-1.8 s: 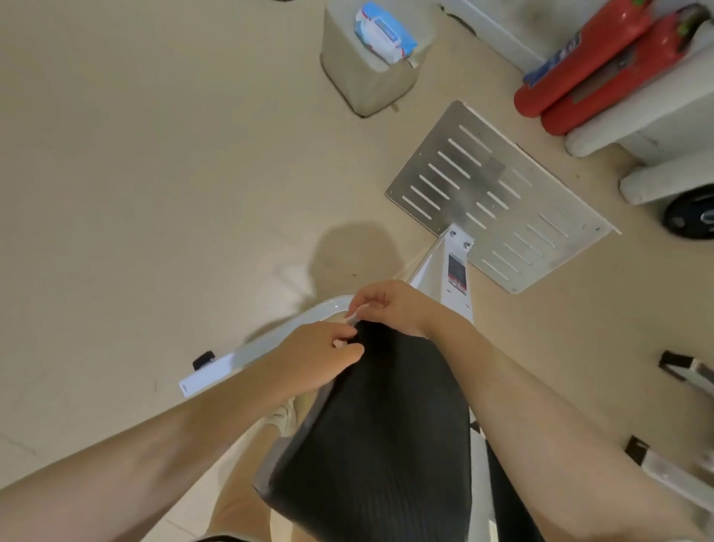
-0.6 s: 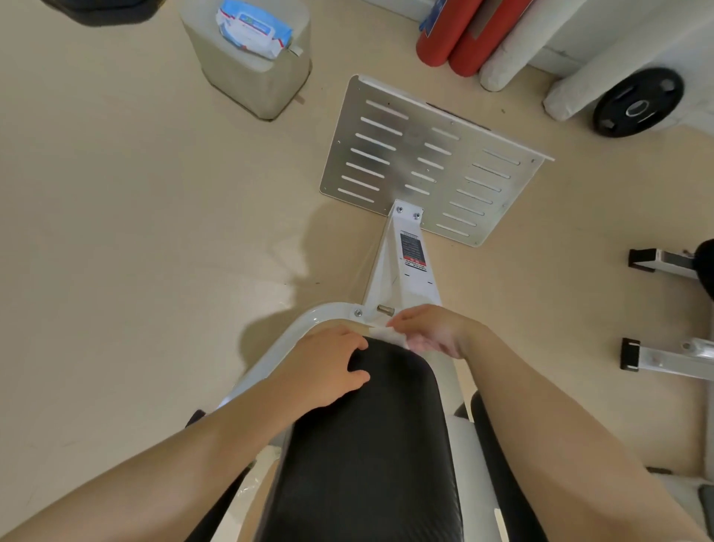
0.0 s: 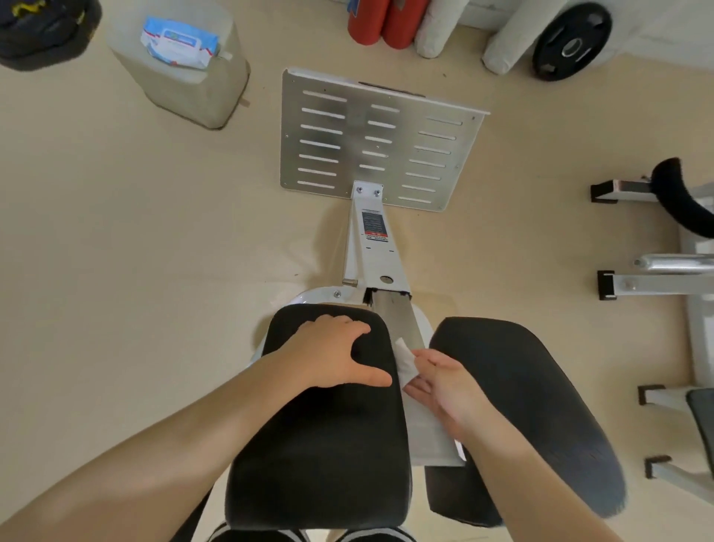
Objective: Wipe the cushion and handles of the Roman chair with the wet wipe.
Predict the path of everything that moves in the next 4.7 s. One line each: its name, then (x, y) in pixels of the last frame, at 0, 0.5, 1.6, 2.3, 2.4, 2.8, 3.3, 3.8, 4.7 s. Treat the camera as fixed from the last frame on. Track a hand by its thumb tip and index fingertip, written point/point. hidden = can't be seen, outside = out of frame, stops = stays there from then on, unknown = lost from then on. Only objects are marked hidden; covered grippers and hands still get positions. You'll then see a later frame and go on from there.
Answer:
white wet wipe: (404, 362) (409, 390) (418, 521) (393, 511) (401, 511) (351, 507) outside (157, 540) outside
left hand: (392, 375)/(376, 318) (418, 463)/(422, 385) (391, 489)/(413, 385) outside/(230, 530) outside/(228, 519) outside/(243, 499) outside outside outside
right hand: (412, 358)/(401, 356) (410, 394)/(402, 401) (422, 514)/(418, 521) (395, 506)/(392, 496) (401, 506)/(399, 504) (346, 519)/(345, 502) outside outside outside

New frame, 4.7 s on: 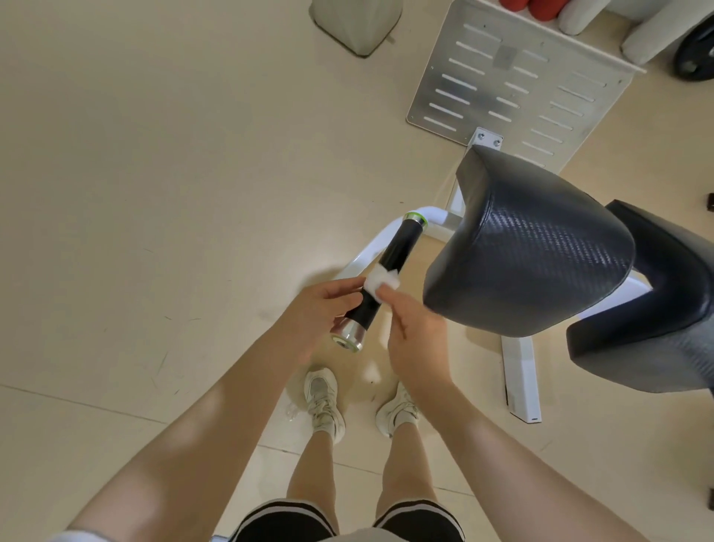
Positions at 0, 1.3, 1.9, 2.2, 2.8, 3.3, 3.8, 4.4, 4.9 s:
white wet wipe: (380, 280) (417, 293) (387, 363) (544, 412) outside outside (638, 207) (618, 200) (679, 219)
left hand: (357, 297)/(368, 279) (352, 313)/(355, 301) (354, 310)/(363, 288) (549, 387)/(542, 387) outside outside (656, 228)/(643, 224) (659, 229)/(638, 217) (669, 225)/(645, 215)
right hand: (402, 312)/(378, 286) (431, 302)/(429, 285) (409, 358)/(397, 351) (573, 410)/(545, 385) outside outside (657, 205)/(633, 197) (635, 202)/(608, 197) (693, 221)/(667, 218)

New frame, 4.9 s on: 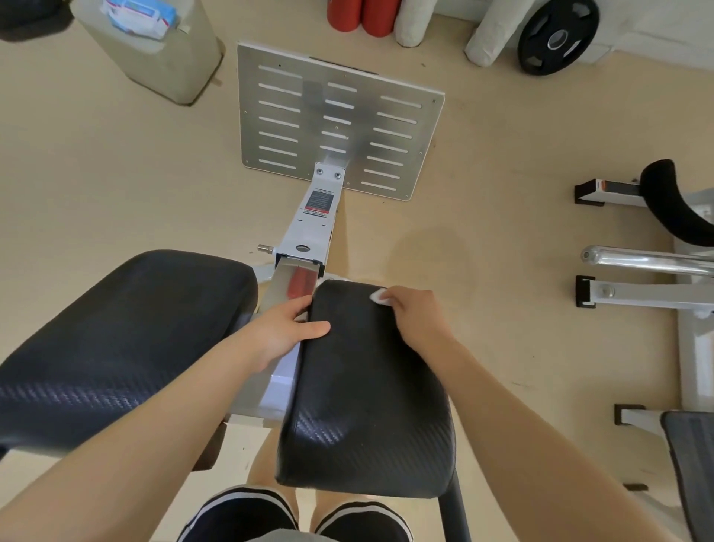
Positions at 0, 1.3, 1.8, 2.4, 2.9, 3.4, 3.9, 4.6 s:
white wet wipe: (380, 297) (310, 324) (313, 347) (342, 356) (392, 343) (415, 325) (417, 365) (364, 382)
left hand: (332, 324)/(334, 303) (324, 360)/(322, 331) (328, 370)/(325, 336) (352, 371)/(338, 326) (369, 385)/(336, 317) (366, 380)/(328, 313) (313, 348)/(332, 345) (277, 371)/(303, 365)
right hand: (391, 298)/(372, 296) (326, 327)/(306, 314) (328, 360)/(307, 358) (359, 372)/(334, 365) (409, 354)/(386, 344) (433, 337)/(414, 329) (413, 372)/(398, 367) (375, 407)/(361, 370)

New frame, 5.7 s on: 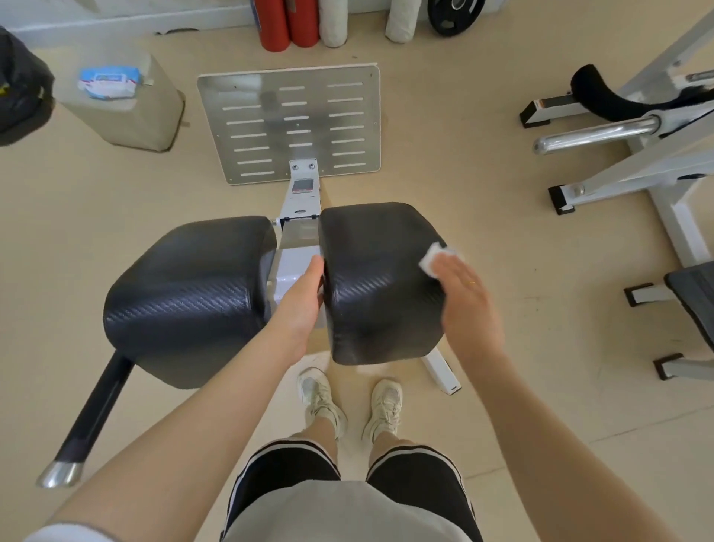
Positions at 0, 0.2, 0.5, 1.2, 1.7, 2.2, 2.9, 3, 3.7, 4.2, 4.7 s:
white wet wipe: (434, 258) (419, 263) (351, 295) (387, 282) (339, 302) (360, 314) (351, 342) (354, 344) (354, 354) (398, 335) (394, 320)
left hand: (317, 257)/(328, 260) (323, 269)/(340, 272) (313, 293)/(330, 282) (300, 296)/(325, 283) (302, 313)/(335, 302) (311, 328)/(329, 298) (324, 347)/(340, 323) (329, 352)/(336, 323) (337, 344)/(327, 317) (341, 340)/(329, 320) (378, 350)/(351, 326)
right hand: (452, 287)/(430, 262) (431, 288)/(407, 264) (365, 324)/(344, 300) (390, 307)/(370, 291) (329, 335)/(327, 306) (358, 336)/(353, 313) (363, 351)/(352, 344) (355, 359)/(352, 347) (363, 356)/(349, 345) (396, 348)/(394, 329) (392, 332)/(386, 327)

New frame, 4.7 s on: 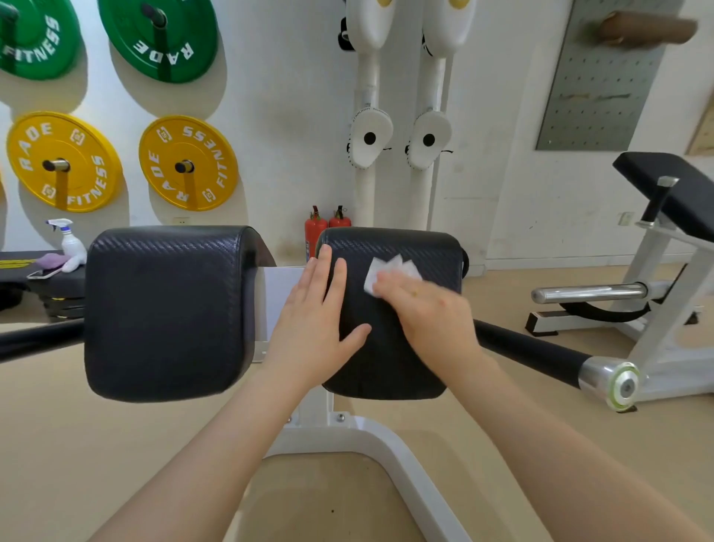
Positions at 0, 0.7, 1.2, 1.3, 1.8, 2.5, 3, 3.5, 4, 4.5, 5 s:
white wet wipe: (389, 274) (403, 294) (437, 238) (441, 265) (446, 245) (448, 244) (329, 287) (327, 363) (453, 362) (375, 375) (332, 189)
left hand: (371, 313)/(338, 242) (378, 349)/(363, 249) (382, 357)/(367, 257) (381, 359)/(366, 257) (384, 358)/(366, 256) (384, 340)/(363, 259) (302, 302)/(331, 285) (309, 321)/(341, 313) (318, 347)/(316, 320) (296, 321)/(310, 297) (282, 222)/(312, 234)
right hand: (390, 307)/(381, 286) (399, 323)/(392, 306) (451, 250)/(442, 249) (436, 287)/(432, 288) (463, 265)/(457, 251) (463, 255)/(456, 240) (337, 328)/(325, 300) (333, 377)/(314, 372) (466, 406)/(454, 361) (393, 370)/(373, 360) (345, 180)/(334, 173)

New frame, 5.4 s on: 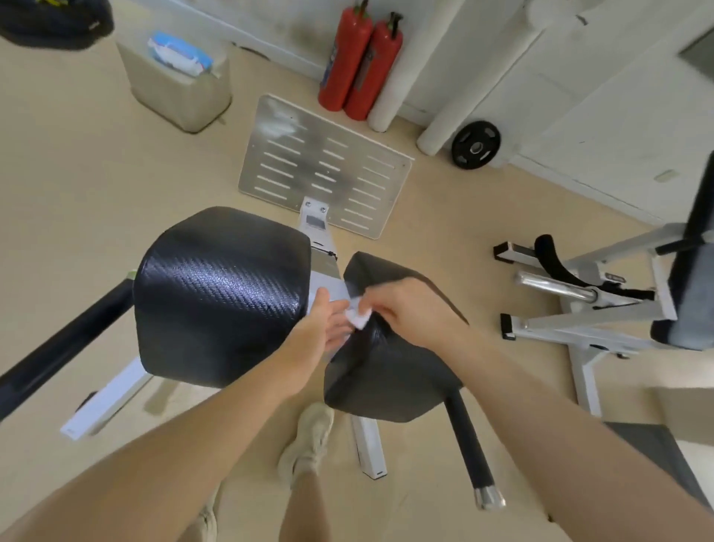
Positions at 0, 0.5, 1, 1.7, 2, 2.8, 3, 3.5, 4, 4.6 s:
white wet wipe: (357, 313) (355, 286) (350, 268) (356, 263) (351, 252) (399, 261) (419, 270) (437, 285) (461, 302) (471, 313)
left hand: (326, 288)/(352, 299) (370, 303)/(365, 286) (378, 281)/(368, 281) (375, 274)/(365, 273) (377, 269)/(367, 272) (384, 272)/(372, 254) (386, 270)/(383, 249) (433, 281)/(429, 262) (482, 345)/(462, 296) (446, 358)/(453, 303)
right hand: (377, 300)/(361, 303) (368, 260)/(348, 283) (364, 251)/(346, 263) (369, 256)/(346, 260) (364, 247)/(349, 252) (403, 261)/(400, 267) (422, 273)/(420, 276) (432, 284)/(428, 290) (461, 305)/(459, 299) (476, 322)/(469, 316)

